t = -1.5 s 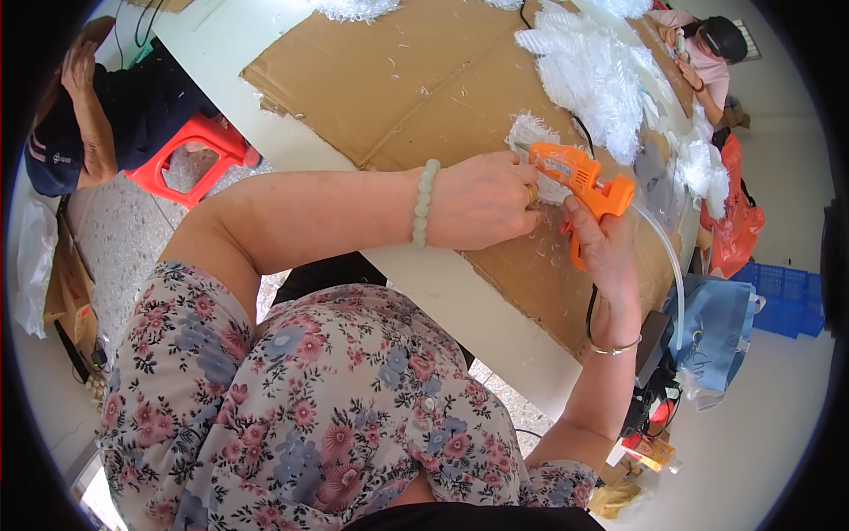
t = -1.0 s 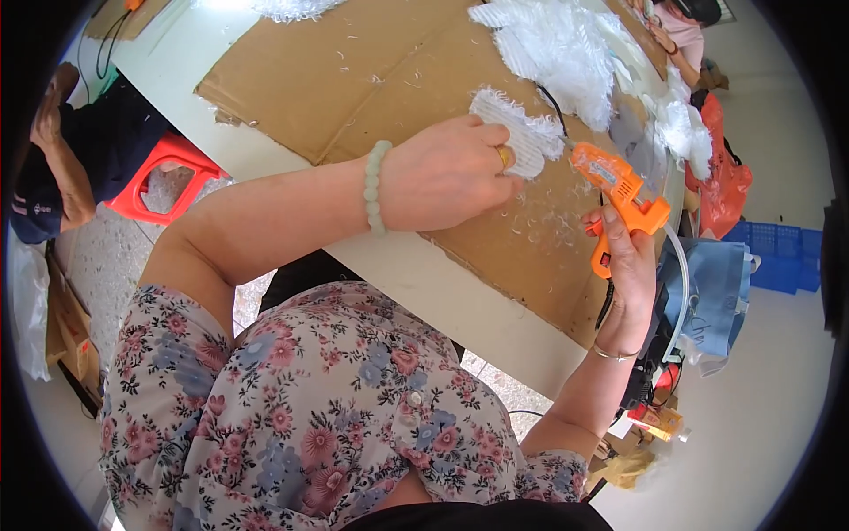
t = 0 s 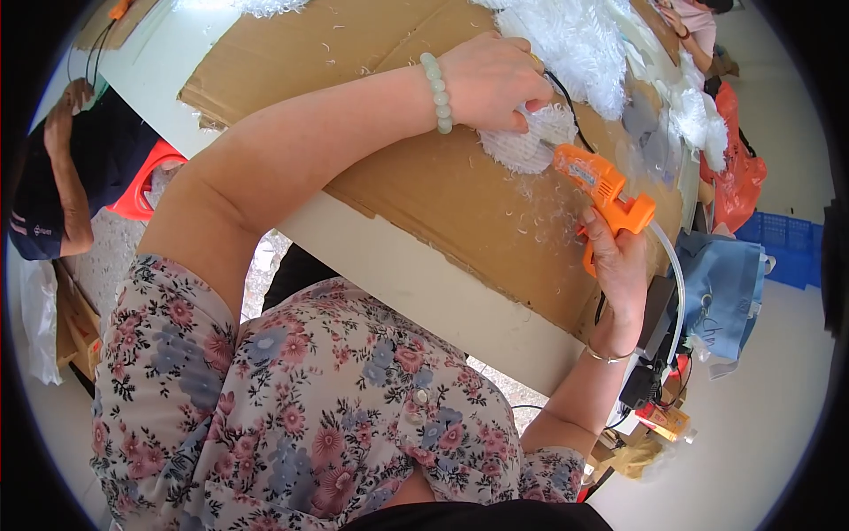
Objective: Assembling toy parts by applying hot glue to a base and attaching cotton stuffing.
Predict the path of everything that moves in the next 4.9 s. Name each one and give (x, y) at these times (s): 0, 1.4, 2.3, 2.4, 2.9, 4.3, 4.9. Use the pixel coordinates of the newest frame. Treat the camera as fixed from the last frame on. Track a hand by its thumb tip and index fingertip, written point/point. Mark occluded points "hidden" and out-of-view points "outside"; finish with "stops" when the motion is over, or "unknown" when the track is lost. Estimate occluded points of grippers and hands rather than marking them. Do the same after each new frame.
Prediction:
orange hot glue gun: (605, 191) (603, 197) (585, 195) (585, 199) (575, 190) (580, 179) (595, 205)
left hand: (515, 119)/(523, 101) (518, 117)/(525, 102) (515, 115)/(520, 101) (517, 114)/(519, 100) (527, 100)/(521, 90) (546, 77)/(519, 78) (544, 86)/(518, 82)
right hand: (587, 211)/(590, 203) (587, 223)/(593, 214) (570, 225)/(577, 214) (573, 227)/(577, 216) (560, 221)/(568, 210) (565, 213)/(575, 200) (577, 234)/(586, 221)

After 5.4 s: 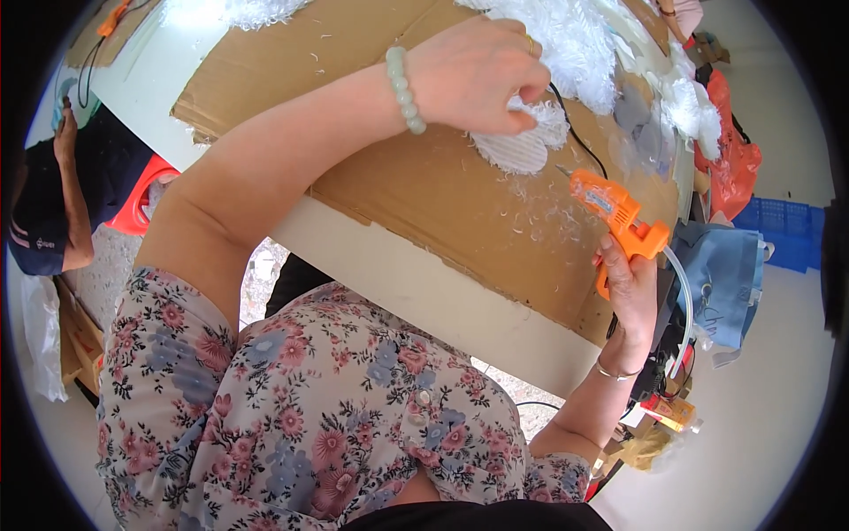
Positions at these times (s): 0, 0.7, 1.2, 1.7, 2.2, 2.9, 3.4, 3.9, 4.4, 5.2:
orange hot glue gun: (620, 219) (588, 177) (589, 174) (599, 160) (583, 148) (582, 158) (566, 149) (572, 151) (537, 135) (526, 125)
white fluffy fabric wing: (521, 137) (537, 120) (525, 111) (519, 119) (497, 106) (517, 103) (519, 100) (514, 100) (501, 90) (489, 85)
left hand: (533, 121)/(525, 95) (495, 128)/(488, 131) (480, 105)/(485, 99) (491, 111)/(503, 101) (486, 80)/(494, 79) (483, 108)/(483, 95) (483, 98)/(477, 95) (496, 71)/(504, 72) (498, 49)/(505, 53) (458, 6)/(466, 3)
right hand: (606, 235)/(607, 227) (575, 195)/(574, 188) (577, 195)/(576, 186) (588, 176)/(589, 164) (574, 168)/(574, 161) (575, 176)/(567, 167) (555, 175)/(552, 165) (567, 173)/(567, 158) (528, 162)/(532, 157) (522, 154)/(529, 148)

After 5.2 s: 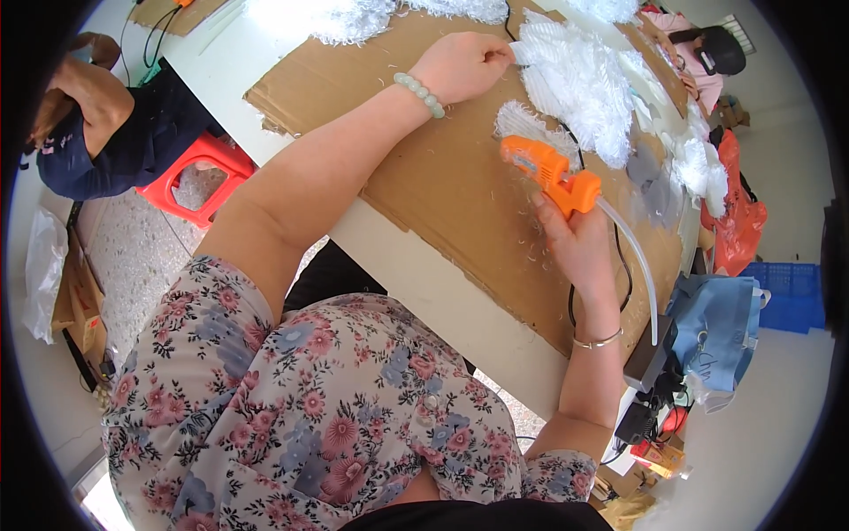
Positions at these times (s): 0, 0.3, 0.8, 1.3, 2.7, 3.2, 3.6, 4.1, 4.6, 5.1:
orange hot glue gun: (552, 173) (568, 175) (596, 178) (567, 151) (571, 157) (570, 156) (607, 192) (632, 221) (630, 216) (629, 210)
white fluffy fabric wing: (531, 130) (531, 130) (531, 130) (531, 130) (529, 145) (529, 146) (539, 151) (546, 153) (549, 155) (541, 149)
left hand: (508, 59)/(513, 56) (489, 92)/(488, 93) (514, 111)/(509, 98) (496, 78)/(494, 77) (504, 110)/(506, 106) (506, 112)/(509, 109) (516, 121)/(516, 119) (514, 124)/(531, 122) (516, 143)/(514, 137) (523, 132)/(515, 125)
right hand: (546, 198)/(553, 193) (553, 196)/(558, 199) (581, 196)/(581, 195) (555, 173)/(559, 177) (556, 176)/(559, 180) (556, 174)/(558, 185) (596, 209)/(592, 209) (624, 233)/(615, 225) (625, 222)/(612, 224) (623, 212)/(610, 199)

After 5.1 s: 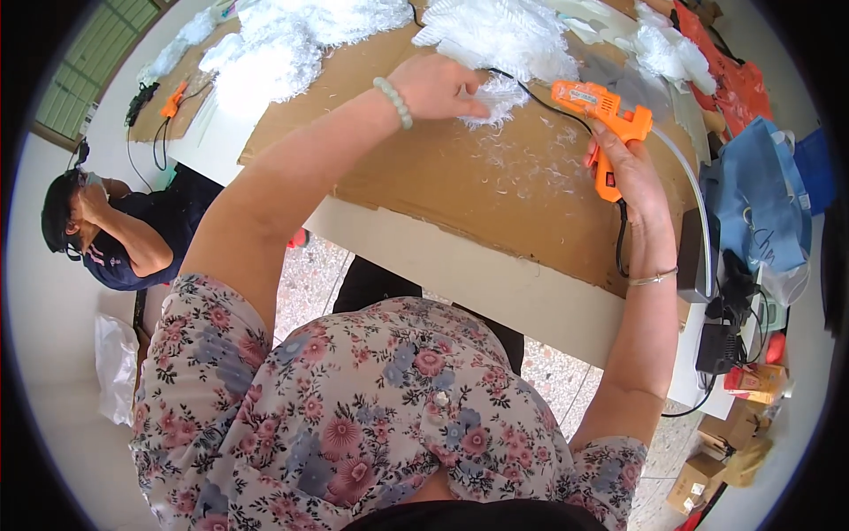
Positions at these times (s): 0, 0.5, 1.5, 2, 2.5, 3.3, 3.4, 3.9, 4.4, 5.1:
orange hot glue gun: (605, 115) (602, 114) (616, 117) (617, 113) (633, 112) (613, 118) (613, 116) (652, 126) (641, 127) (642, 127)
white fluffy fabric wing: (494, 101) (489, 98) (473, 94) (474, 93) (517, 92) (511, 88) (514, 88) (504, 39) (522, 59) outside
left hand: (472, 95)/(463, 93) (482, 100)/(463, 95) (457, 52)/(448, 53) (463, 94)/(460, 73) (492, 99)/(509, 76) (484, 98)/(509, 84) (486, 99)/(510, 86) (432, 59)/(457, 33) (457, 67)/(476, 54) outside
right hand: (597, 120)/(583, 116) (593, 119)/(581, 114) (609, 119)/(596, 115) (613, 117)/(601, 115) (630, 124)/(613, 127) (602, 139)/(592, 131) (601, 135)/(591, 131) (648, 129)/(625, 135) stops

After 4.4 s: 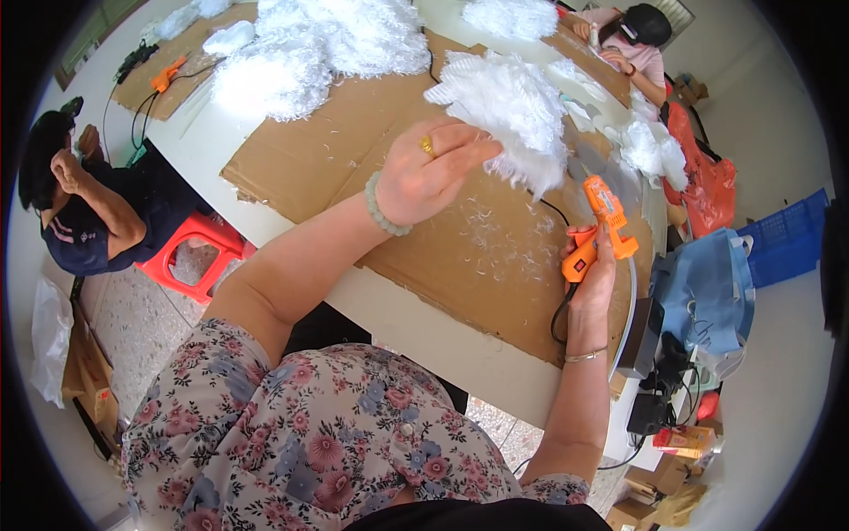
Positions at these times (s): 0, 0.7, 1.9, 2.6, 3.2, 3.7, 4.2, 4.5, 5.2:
white fluffy fabric wing: (528, 162) (437, 25) (371, 62) hidden hidden hidden hidden hidden hidden
left hand: (471, 154)/(493, 150) (411, 40)/(424, 31) (373, 79)/(366, 50) (248, 61)/(238, 82) (262, 53)/(247, 72) (256, 57)/(238, 74) (334, 13)/(339, 2) (490, 71)/(495, 65) (541, 82)/(530, 72)

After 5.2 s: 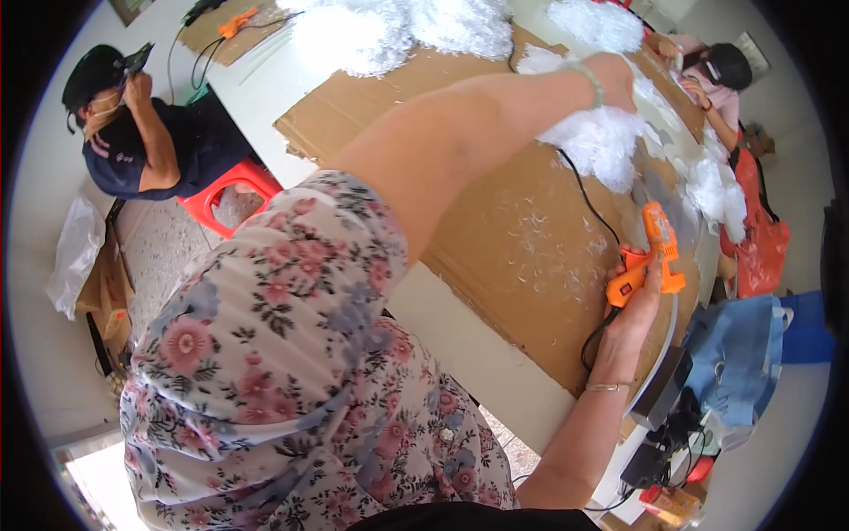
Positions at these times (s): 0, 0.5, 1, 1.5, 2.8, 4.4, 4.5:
white fluffy fabric wing: hidden (627, 127) (547, 199) (535, 190) (558, 233) (528, 170) (543, 192)
left hand: (629, 109)/(620, 96) (630, 90)/(624, 93) (585, 170)/(583, 167) (543, 163)/(533, 156) (586, 196)/(597, 203) (550, 211)/(549, 204) (563, 223)/(560, 216)
right hand: (661, 250)/(639, 245) (655, 247)/(637, 242) (654, 247)/(640, 242) (650, 241)/(637, 234) stops

